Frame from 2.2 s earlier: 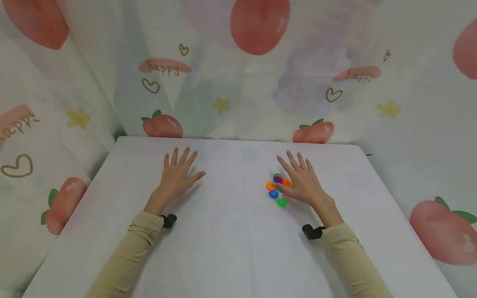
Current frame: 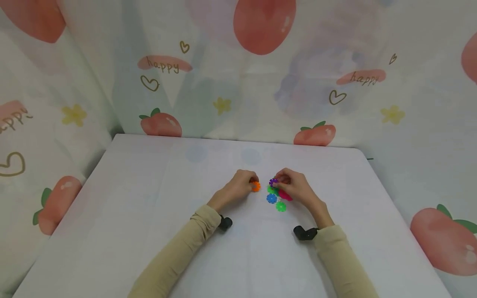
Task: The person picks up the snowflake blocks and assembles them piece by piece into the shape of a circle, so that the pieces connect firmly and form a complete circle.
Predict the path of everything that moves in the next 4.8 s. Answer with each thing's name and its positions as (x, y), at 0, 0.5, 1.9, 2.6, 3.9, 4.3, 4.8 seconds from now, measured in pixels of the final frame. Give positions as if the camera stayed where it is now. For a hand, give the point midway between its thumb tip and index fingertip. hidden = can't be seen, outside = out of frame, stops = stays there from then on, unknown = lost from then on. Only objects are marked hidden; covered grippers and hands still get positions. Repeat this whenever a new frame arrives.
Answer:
orange snowflake block: (256, 187) (245, 178) (239, 185) (236, 193) stops
purple snowflake block: (274, 182) (254, 178) (247, 185) (242, 187) stops
orange snowflake block: hidden hidden hidden hidden (288, 184) (278, 183) (259, 182)
left hand: (264, 184) (252, 177) (251, 182) (250, 187) stops
right hand: (283, 182) (264, 177) (255, 180) (264, 179) (296, 185) (286, 180) (269, 180)

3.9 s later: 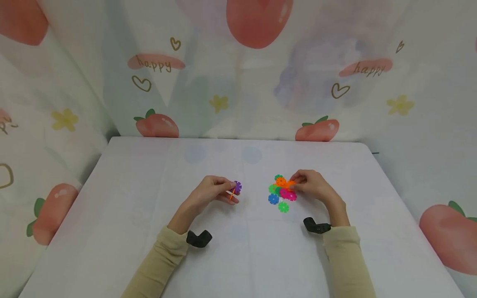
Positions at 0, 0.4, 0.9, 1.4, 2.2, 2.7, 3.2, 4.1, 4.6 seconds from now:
orange snowflake block: (232, 195) (233, 196) (234, 197) (236, 198) (237, 198) (233, 205) (231, 201) stops
purple snowflake block: (237, 187) (238, 188) (239, 189) (241, 190) (242, 191) (238, 199) (234, 194) stops
orange snowflake block: (290, 184) (279, 183) (259, 183) (248, 186) (246, 184) (243, 190) (237, 186) stops
pink snowflake block: (284, 193) (284, 193) hidden hidden hidden hidden hidden (285, 191) (267, 185)
left hand: (245, 187) (246, 189) (247, 190) (249, 191) (250, 189) (253, 193) (247, 187) stops
right hand: (298, 184) (287, 180) (269, 181) (259, 185) (255, 184) (252, 189) (269, 184) (291, 190) (276, 185)

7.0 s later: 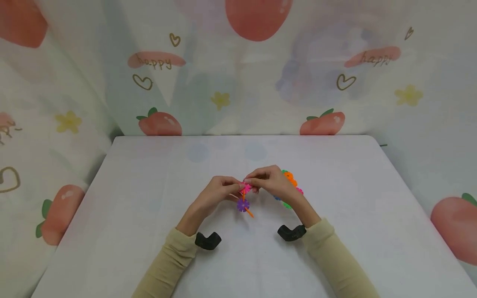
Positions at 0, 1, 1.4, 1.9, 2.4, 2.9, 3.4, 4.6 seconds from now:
orange snowflake block: (250, 214) (244, 212) (244, 213) (243, 213) (242, 213) (244, 212) (242, 214) (238, 219)
purple snowflake block: (243, 205) (238, 203) (239, 204) (238, 204) (237, 203) (238, 203) (237, 204) (233, 210)
orange snowflake block: (243, 195) (240, 195) (241, 195) (240, 195) (240, 194) (241, 195) (239, 196) (235, 202)
orange snowflake block: (289, 176) (287, 176) (288, 176) (287, 177) (272, 176) (256, 181) (251, 184) (246, 187)
right hand: (255, 181) (297, 177) (299, 176) (298, 175) (282, 175) (267, 180) (261, 184) (263, 181)

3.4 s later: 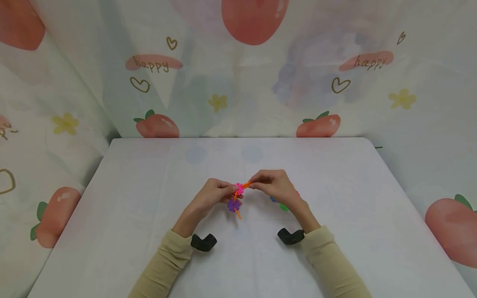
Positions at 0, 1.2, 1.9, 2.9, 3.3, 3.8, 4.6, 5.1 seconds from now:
orange snowflake block: (238, 215) (234, 220) (233, 219) (234, 219) (234, 219) (234, 219) (235, 223) (249, 232)
purple snowflake block: (233, 205) (229, 212) (228, 210) (229, 209) (228, 209) (229, 210) (231, 214) (241, 225)
orange snowflake block: (236, 198) (231, 204) (230, 201) (230, 201) (230, 201) (230, 202) (232, 207) (239, 216)
pink snowflake block: (239, 190) (236, 197) (234, 195) (234, 194) (234, 194) (235, 196) (235, 201) (237, 208)
orange snowflake block: (247, 185) (242, 189) (240, 187) (240, 186) (240, 186) (241, 187) (241, 193) (242, 201)
teal green snowflake block: hidden hidden (280, 177) (275, 176) (264, 176) (250, 183) (247, 188) (247, 193)
right hand: (257, 185) (259, 183) (288, 174) (285, 175) (274, 175) (261, 180) (256, 184) (255, 187)

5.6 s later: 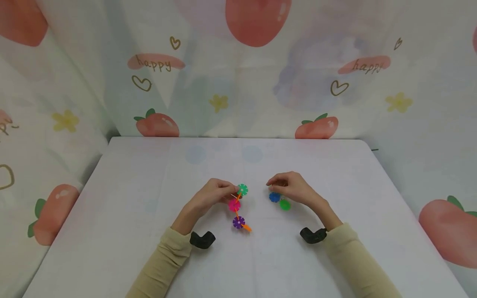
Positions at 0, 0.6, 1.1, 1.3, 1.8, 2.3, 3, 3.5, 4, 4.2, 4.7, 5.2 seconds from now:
teal green snowflake block: (243, 190) (242, 189) (242, 189) (243, 190) (243, 191) (242, 192) (237, 193) (236, 192) (236, 193) (236, 193) (236, 193) (236, 196)
blue snowflake block: (274, 197) (274, 199) (263, 191) (256, 189) (250, 190) (245, 187) (241, 185) (241, 184) (240, 185) stops
light green snowflake block: (273, 187) (273, 187) hidden hidden hidden hidden hidden (273, 187) (268, 182) (261, 182) (248, 184) (247, 186)
right hand: (277, 188) (281, 198) (271, 190) (266, 188) (259, 189) (255, 186) (271, 185) (281, 186) (278, 182) (271, 182) (257, 182) (253, 182)

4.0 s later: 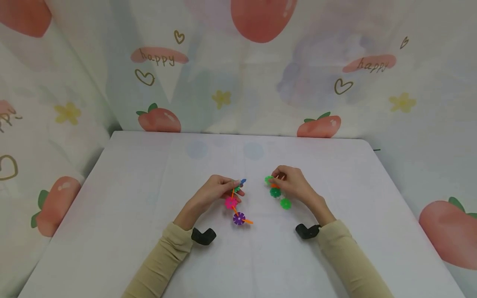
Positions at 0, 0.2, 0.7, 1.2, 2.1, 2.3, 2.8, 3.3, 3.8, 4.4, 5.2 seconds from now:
orange snowflake block: (249, 222) (249, 222) (248, 223) (248, 226) (263, 222) (263, 221) (262, 221) (262, 221) (262, 221) (263, 221) (268, 218)
purple snowflake block: (239, 219) (240, 218) (239, 219) (239, 222) (254, 224) (253, 224) (253, 224) (254, 224) (253, 224) (255, 224) (261, 223)
orange snowflake block: (235, 211) (235, 211) (235, 212) (235, 215) (248, 221) (247, 221) (246, 222) (246, 222) (246, 221) (247, 222) (253, 221)
pink snowflake block: (231, 203) (231, 204) (231, 204) (231, 207) (240, 217) (239, 217) (238, 218) (238, 218) (238, 218) (240, 219) (246, 219)
orange snowflake block: (233, 195) (234, 195) (233, 196) (233, 198) (238, 208) (236, 208) (235, 209) (235, 209) (235, 209) (236, 210) (241, 212)
teal green snowflake block: (237, 190) (237, 189) (237, 190) (237, 193) (236, 200) (234, 199) (232, 200) (232, 201) (233, 201) (233, 201) (236, 204)
blue snowflake block: (242, 182) (243, 182) (243, 183) (242, 185) (239, 193) (238, 192) (236, 194) stops
light green snowflake block: (269, 180) (263, 180) (250, 181) (248, 183) (244, 187) stops
orange snowflake block: (275, 185) (275, 185) (275, 185) (275, 185) (275, 185) (275, 185) (275, 185) (273, 184) (257, 183) (249, 184) (247, 183)
right hand: (279, 180) (273, 179) (258, 180) (255, 179) (249, 181) (257, 178) (284, 181) (282, 183) (266, 182) (257, 184) (255, 184)

